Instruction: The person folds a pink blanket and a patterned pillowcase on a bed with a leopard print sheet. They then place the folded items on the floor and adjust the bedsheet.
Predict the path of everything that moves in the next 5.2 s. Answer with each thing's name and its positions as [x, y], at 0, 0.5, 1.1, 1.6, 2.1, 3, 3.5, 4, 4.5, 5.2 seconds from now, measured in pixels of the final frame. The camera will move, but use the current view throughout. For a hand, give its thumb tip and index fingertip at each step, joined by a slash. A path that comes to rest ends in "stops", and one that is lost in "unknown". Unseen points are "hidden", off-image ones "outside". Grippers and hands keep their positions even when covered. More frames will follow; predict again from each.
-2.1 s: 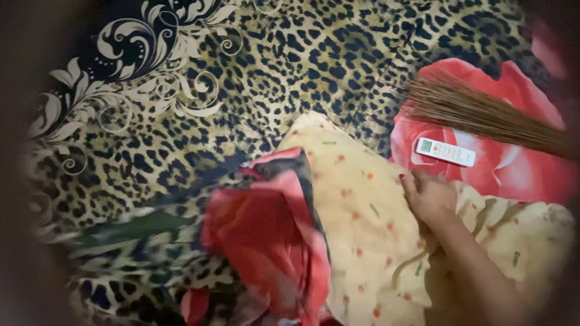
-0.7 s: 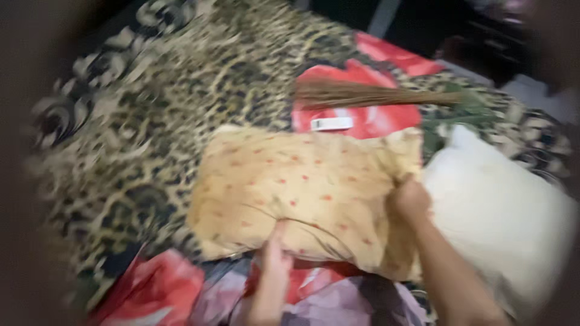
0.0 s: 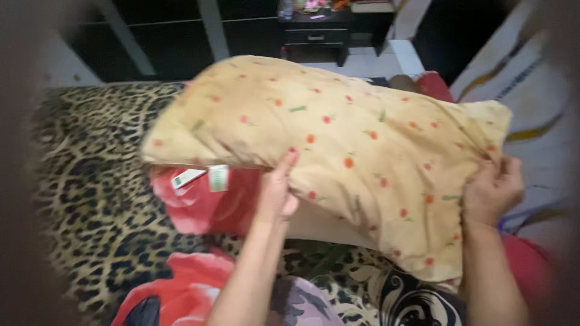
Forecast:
yellow patterned pillow: [335, 149] [390, 179] [409, 177] stops
left hand: [292, 155]/[294, 143] [342, 206]/[337, 198] [149, 305]/[117, 304] outside outside outside outside outside outside outside
right hand: [489, 163]/[486, 162] [398, 198]/[409, 178] [172, 292]/[165, 264] outside outside outside outside outside outside outside

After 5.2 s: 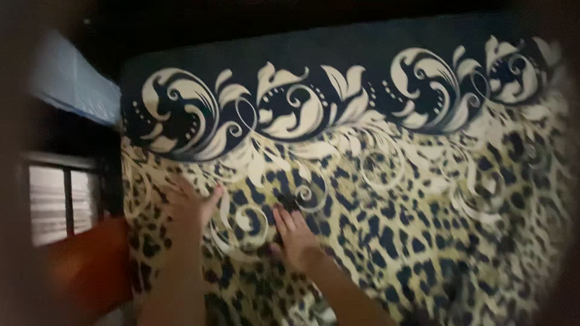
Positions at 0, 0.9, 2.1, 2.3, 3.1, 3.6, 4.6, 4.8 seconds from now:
black hair claw clip: [288, 202] outside outside outside outside stops
left hand: [220, 187]/[176, 178] outside outside outside outside outside outside outside
right hand: [269, 245]/[277, 208] outside outside outside outside outside outside outside

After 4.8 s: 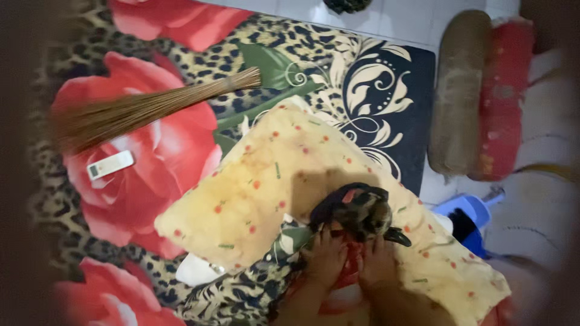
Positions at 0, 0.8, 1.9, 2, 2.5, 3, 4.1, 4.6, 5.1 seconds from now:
white remote control: [110, 165] [110, 165] [110, 165] [110, 165] [110, 165] [110, 165] [138, 141] [245, 80] outside
black hair claw clip: [397, 237] [397, 237] [427, 219] [414, 200] [233, 165] [147, 193] [149, 178] [236, 104] [357, 14]
left hand: [344, 248]/[336, 232] [330, 243]/[321, 234] [395, 199]/[395, 198] [373, 183]/[371, 181] [225, 162]/[220, 167] [151, 191]/[154, 201] [153, 177]/[150, 185] [240, 109]/[230, 114] [357, 24]/[343, 25]
right hand: [357, 257]/[367, 237] [339, 246]/[347, 223] [444, 235]/[429, 229] [442, 215]/[425, 207] [285, 147]/[263, 138] [165, 151]/[151, 147] [168, 147]/[149, 125] [268, 99]/[257, 68] [402, 8]/outside

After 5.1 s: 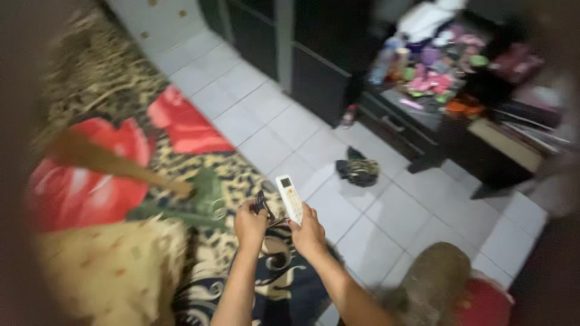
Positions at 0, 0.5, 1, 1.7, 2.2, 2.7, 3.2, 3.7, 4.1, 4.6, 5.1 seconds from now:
white remote control: [290, 199] [420, 182] [455, 148] [451, 128] [446, 127] [454, 119] stops
black hair claw clip: [262, 205] [398, 178] [442, 143] [439, 132] [432, 123] [437, 121] stops
left hand: [263, 211]/[255, 204] [395, 183]/[389, 176] [439, 146]/[436, 142] [438, 135]/[434, 133] [433, 128]/[424, 125] [437, 130]/[433, 120] [422, 151]/[414, 136] [367, 191]/[348, 179] [294, 252]/[270, 255] outside outside
right hand: [293, 223]/[305, 202] [419, 201]/[433, 191] [452, 157]/[455, 156] [454, 137]/[456, 131] [449, 136]/[452, 124] [447, 130]/[455, 118] [429, 147]/[433, 137] [369, 185]/[366, 171] [293, 224]/[283, 214] outside outside

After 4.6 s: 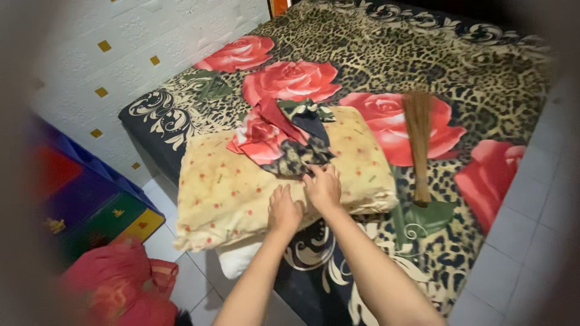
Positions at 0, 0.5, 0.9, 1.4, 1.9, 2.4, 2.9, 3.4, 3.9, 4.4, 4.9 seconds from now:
leopard and red rose pillowcase: [281, 140] [279, 141] [313, 116] [347, 165] [405, 225] outside outside outside outside outside hidden
left hand: [295, 202]/[286, 185] [279, 158]/[242, 139] [291, 105]/[292, 84] [321, 151]/[326, 147] [386, 178]/[378, 188] outside outside outside outside outside [343, 236]/[335, 218]
right hand: [305, 177]/[310, 166] [264, 114]/[267, 115] [342, 103]/[346, 92] [421, 161]/[417, 156] [443, 232]/[444, 216] outside outside outside outside outside [365, 258]/[360, 252]

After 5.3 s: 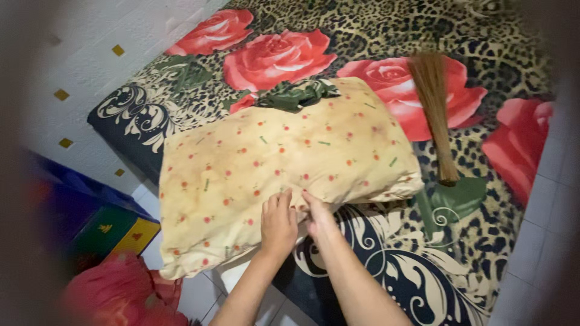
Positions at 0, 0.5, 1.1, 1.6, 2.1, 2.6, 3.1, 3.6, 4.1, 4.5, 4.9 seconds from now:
yellow patterned pillow: [285, 168] [325, 225] [404, 261] [380, 320] outside outside outside outside hidden hidden hidden
leopard pillowcase with green leaf print: [288, 95] [288, 95] [288, 95] [288, 95] [288, 95] [288, 95] [288, 95] [288, 95] [288, 95] [288, 95] [262, 124]
left hand: [293, 209]/[289, 190] [323, 167]/[320, 152] [333, 217]/[329, 215] [292, 297]/[292, 294] outside outside outside outside [296, 279]/[283, 257] [282, 194]/[275, 179] [252, 141]/[245, 148]
right hand: [303, 190]/[302, 193] [402, 271]/[398, 261] [457, 302]/[458, 291] outside outside outside outside outside [338, 239]/[333, 232] [313, 150]/[316, 143] [324, 174]/[322, 181]

